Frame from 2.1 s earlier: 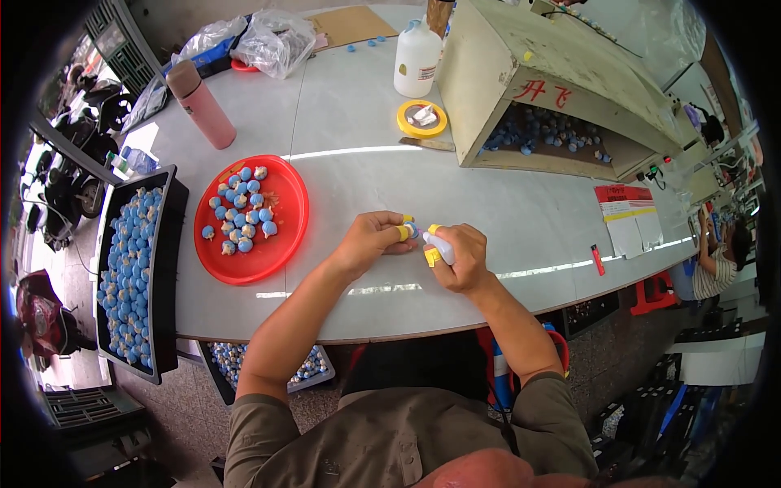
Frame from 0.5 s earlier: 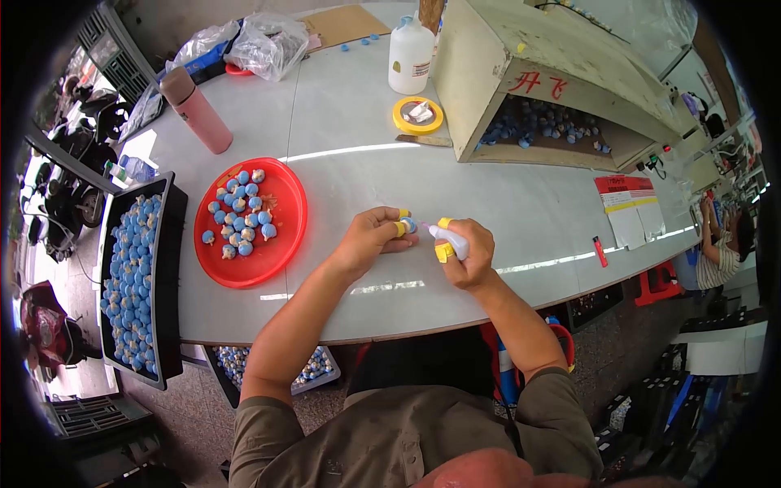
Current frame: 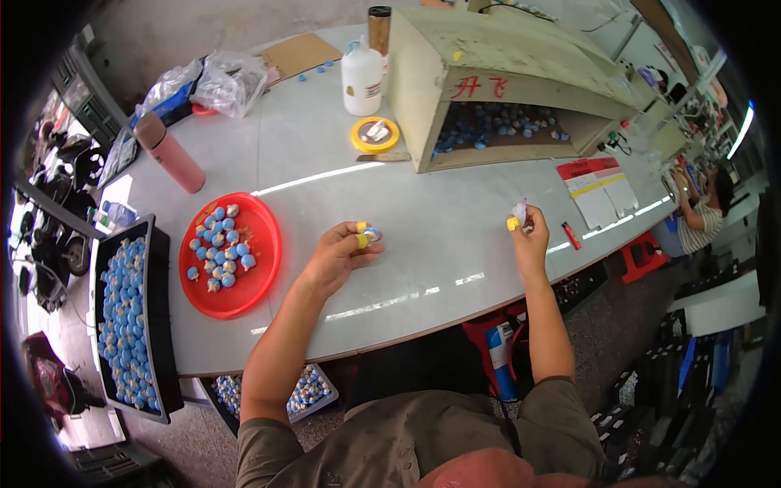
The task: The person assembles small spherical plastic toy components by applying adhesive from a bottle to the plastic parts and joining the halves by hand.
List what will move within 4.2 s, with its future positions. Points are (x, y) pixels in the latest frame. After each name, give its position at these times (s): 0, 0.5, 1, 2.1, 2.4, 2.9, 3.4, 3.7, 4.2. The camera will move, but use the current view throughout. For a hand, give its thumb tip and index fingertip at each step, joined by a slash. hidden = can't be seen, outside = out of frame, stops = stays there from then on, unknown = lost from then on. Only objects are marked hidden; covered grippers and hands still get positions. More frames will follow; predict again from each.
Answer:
small white glue bottle: (520, 213) (538, 217) (555, 221) stops
blue and white toy figure: (372, 235) (371, 236) (375, 236) (364, 223) (367, 226) (365, 220) (367, 226) stops
left hand: (365, 233)/(369, 228) (366, 235)/(367, 226) (369, 234)/(371, 227) (358, 219)/(356, 214) (361, 225)/(357, 218) (353, 218)/(358, 213) (362, 224)/(365, 216) stops
right hand: (509, 218)/(517, 208) (542, 214)/(560, 208) (456, 152)/(453, 148) (374, 220)/(373, 214) (376, 230)/(374, 217) (374, 224)/(378, 210) (375, 229)/(379, 213) stops

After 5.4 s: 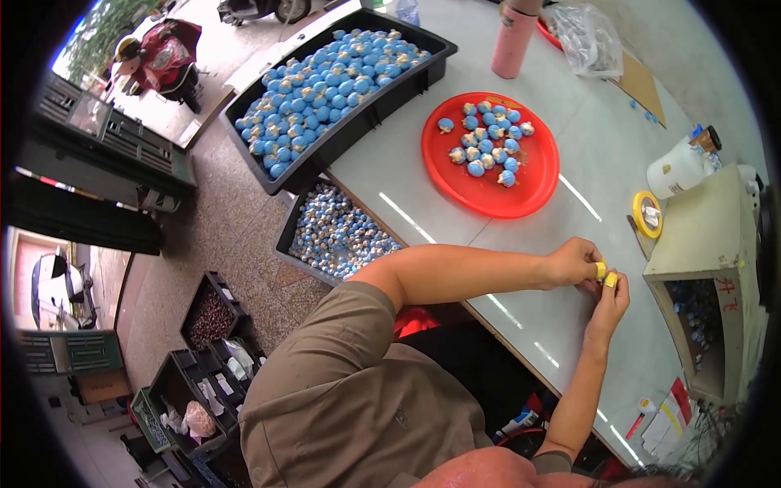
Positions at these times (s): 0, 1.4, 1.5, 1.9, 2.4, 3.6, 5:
left hand: (605, 267)/(603, 269) (586, 262)/(586, 263) (587, 261)/(586, 262) (589, 246)/(587, 242) (584, 255)/(584, 253) (578, 259)/(578, 254) (575, 260)/(577, 256)
right hand: (614, 269)/(604, 275) (593, 264)/(590, 280) (594, 264)/(590, 280) (595, 262)/(595, 256) (592, 268)/(592, 261) (586, 272)/(587, 266) (584, 271)/(586, 267)

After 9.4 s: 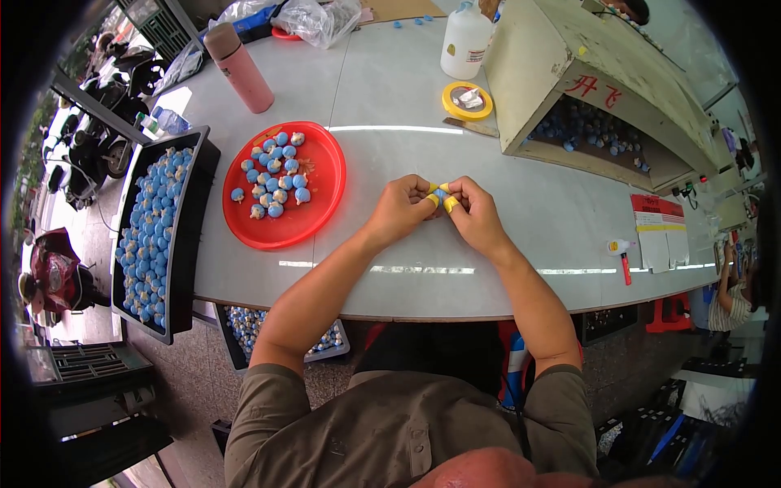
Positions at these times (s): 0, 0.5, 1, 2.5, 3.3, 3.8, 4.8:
blue and white toy figure: (439, 195) (439, 195) (439, 196) (437, 190) (357, 157) (314, 141) (314, 141)
right hand: (449, 198)/(446, 194) (451, 198)/(447, 192) (449, 199)/(446, 193) (448, 196)/(445, 188) (476, 169)/(473, 160) (539, 107)/(544, 90) (441, 212)/(452, 195)

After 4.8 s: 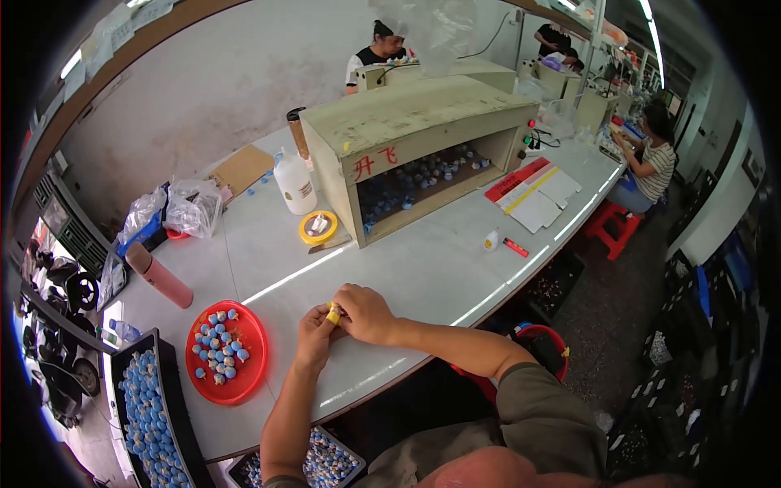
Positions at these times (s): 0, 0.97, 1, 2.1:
small white glue bottle: (492, 240) (383, 261) (377, 265) (364, 307)
left hand: (336, 308)/(341, 305) (337, 313)/(337, 305) (340, 311)/(339, 303) (349, 317)/(352, 311)
right hand: (342, 316)/(339, 300) (384, 269)/(384, 254) (377, 274)/(375, 258) (359, 309)/(358, 300)

